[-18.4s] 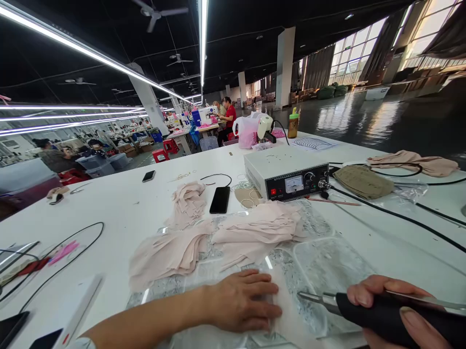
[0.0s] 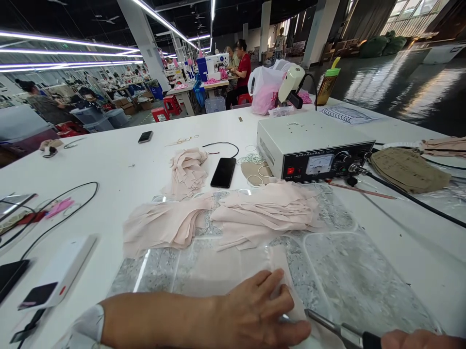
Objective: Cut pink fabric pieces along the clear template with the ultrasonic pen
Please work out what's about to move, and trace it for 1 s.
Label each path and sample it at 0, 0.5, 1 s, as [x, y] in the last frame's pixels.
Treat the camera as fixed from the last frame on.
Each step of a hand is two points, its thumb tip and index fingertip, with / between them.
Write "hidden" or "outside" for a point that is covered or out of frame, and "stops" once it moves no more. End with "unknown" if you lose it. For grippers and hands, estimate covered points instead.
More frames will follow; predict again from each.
left hand: outside/[300, 321] outside/[299, 322] [291, 347]/[299, 322]

